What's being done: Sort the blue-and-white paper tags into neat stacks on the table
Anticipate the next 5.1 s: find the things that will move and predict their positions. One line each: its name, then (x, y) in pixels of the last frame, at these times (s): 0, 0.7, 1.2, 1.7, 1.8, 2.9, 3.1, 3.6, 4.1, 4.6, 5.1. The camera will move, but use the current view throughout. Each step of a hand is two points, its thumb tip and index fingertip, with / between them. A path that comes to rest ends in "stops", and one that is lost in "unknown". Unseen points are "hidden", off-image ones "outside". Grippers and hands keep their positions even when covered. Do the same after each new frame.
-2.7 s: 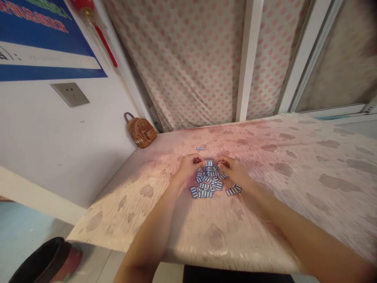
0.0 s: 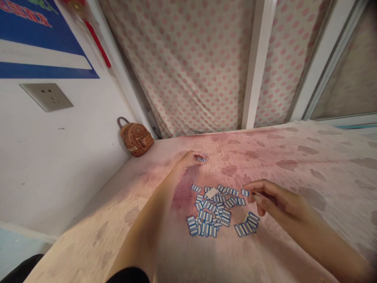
few blue-and-white paper tags: hidden hidden hidden hidden hidden hidden hidden hidden (220, 187) (236, 180) (239, 171)
left hand: (203, 163)/(205, 160) (213, 196)/(209, 188) (212, 193)/(211, 187) (219, 190)/(210, 194) (218, 189)/(212, 195) (202, 185)/(205, 181) (209, 188)/(207, 184) (216, 189)/(213, 184) (221, 190)/(219, 183) (219, 188)/(216, 185) (222, 189)/(218, 187)
right hand: (254, 194)/(246, 194) (253, 182)/(249, 181) (232, 183)/(225, 180) (221, 188)/(220, 190) (224, 185)/(222, 187) (232, 176)/(232, 181) (233, 179)/(232, 182) (231, 182)/(228, 182) (224, 188)/(222, 188) (241, 175)/(241, 176) (246, 173)/(246, 174)

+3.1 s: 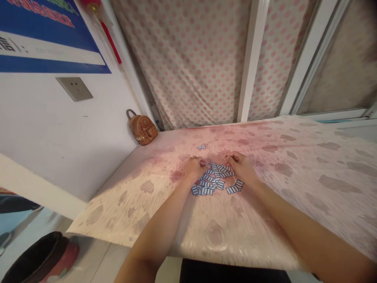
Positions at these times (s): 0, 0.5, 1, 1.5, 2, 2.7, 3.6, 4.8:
few blue-and-white paper tags: hidden hidden (216, 163) (229, 157) (231, 150) (216, 161) (218, 161) (201, 145)
left hand: (208, 167)/(206, 164) (213, 167)/(210, 164) (217, 165)/(215, 160) (215, 166)/(213, 165) (218, 168)/(215, 166) (213, 159)/(210, 163) (220, 163)/(217, 160) (203, 144)/(198, 147)
right hand: (226, 157)/(226, 160) (225, 160)/(223, 161) (219, 163)/(218, 164) (232, 153)/(232, 155) (236, 152)/(236, 153) (223, 161)/(224, 164) (222, 164)/(223, 166) (225, 162)/(223, 163)

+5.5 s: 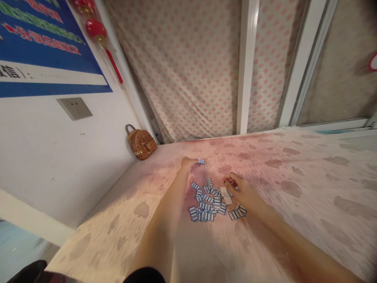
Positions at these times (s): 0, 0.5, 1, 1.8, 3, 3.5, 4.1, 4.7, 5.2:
small stack of blue-and-white tags: (201, 163) (201, 163) (201, 163) (200, 161) hidden (201, 161) (225, 180) (220, 181) (217, 183)
right hand: (226, 183)/(223, 183) (227, 184)/(223, 183) (226, 184)/(223, 185) (226, 185)/(222, 185) (227, 183)/(223, 184) (226, 184)/(223, 185) (224, 170)/(222, 180) (223, 178)/(223, 184) (223, 181)/(221, 184)

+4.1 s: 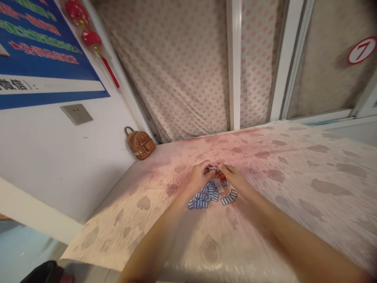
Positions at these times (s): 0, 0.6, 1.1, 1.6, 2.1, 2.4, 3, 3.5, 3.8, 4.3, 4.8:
left hand: (214, 172)/(216, 170) (215, 170)/(213, 173) (209, 166)/(208, 173) (211, 173)/(214, 166) (214, 180)/(216, 168) (211, 168)/(211, 166) (211, 168)/(212, 169) (209, 166)/(210, 169) (212, 171)/(211, 161) (210, 168)/(210, 165) (210, 169)/(213, 168)
right hand: (216, 163)/(215, 172) (215, 169)/(215, 175) (215, 172)/(214, 175) (213, 169)/(217, 176) (212, 172)/(215, 177) (215, 167)/(216, 173) (213, 173)/(207, 166) (216, 168)/(215, 171) (215, 167)/(218, 172) (215, 168)/(216, 173) (216, 165)/(217, 169)

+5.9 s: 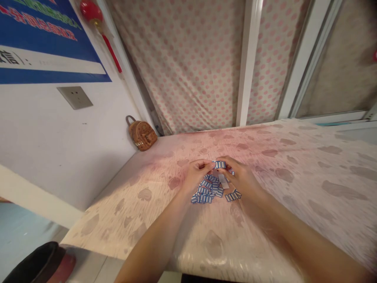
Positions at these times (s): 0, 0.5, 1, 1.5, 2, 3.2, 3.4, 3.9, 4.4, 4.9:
right hand: (221, 169)/(215, 163) (222, 165)/(223, 169) (222, 162)/(222, 170) (222, 162)/(222, 170) (220, 168)/(216, 157) (224, 164)/(223, 172) (224, 164)/(222, 173) (223, 166)/(218, 158) (226, 159)/(222, 163) (226, 160)/(224, 165)

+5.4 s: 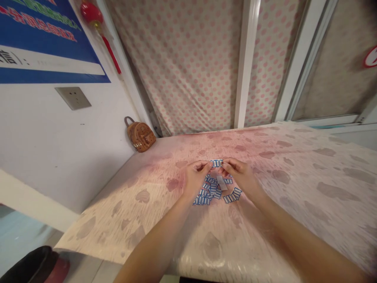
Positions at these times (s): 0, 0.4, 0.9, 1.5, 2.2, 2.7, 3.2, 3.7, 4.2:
small stack of blue-and-white tags: (217, 163) (218, 164) (219, 163) (218, 165) (219, 166) (218, 165) (201, 154) (198, 154) (197, 153)
left hand: (213, 163)/(214, 165) (214, 164)/(214, 166) (215, 163)/(216, 166) (214, 164)/(214, 167) (215, 165)/(217, 167) (214, 166)/(213, 167) (199, 154)/(197, 154) (197, 154)/(193, 154) (194, 152)/(189, 150)
right hand: (222, 162)/(221, 169) (222, 163)/(222, 172) (221, 163)/(221, 172) (220, 165)/(220, 172) (219, 166)/(216, 170) (220, 164)/(222, 171) (244, 152)/(242, 155) (244, 157)/(241, 160) (247, 159)/(245, 160)

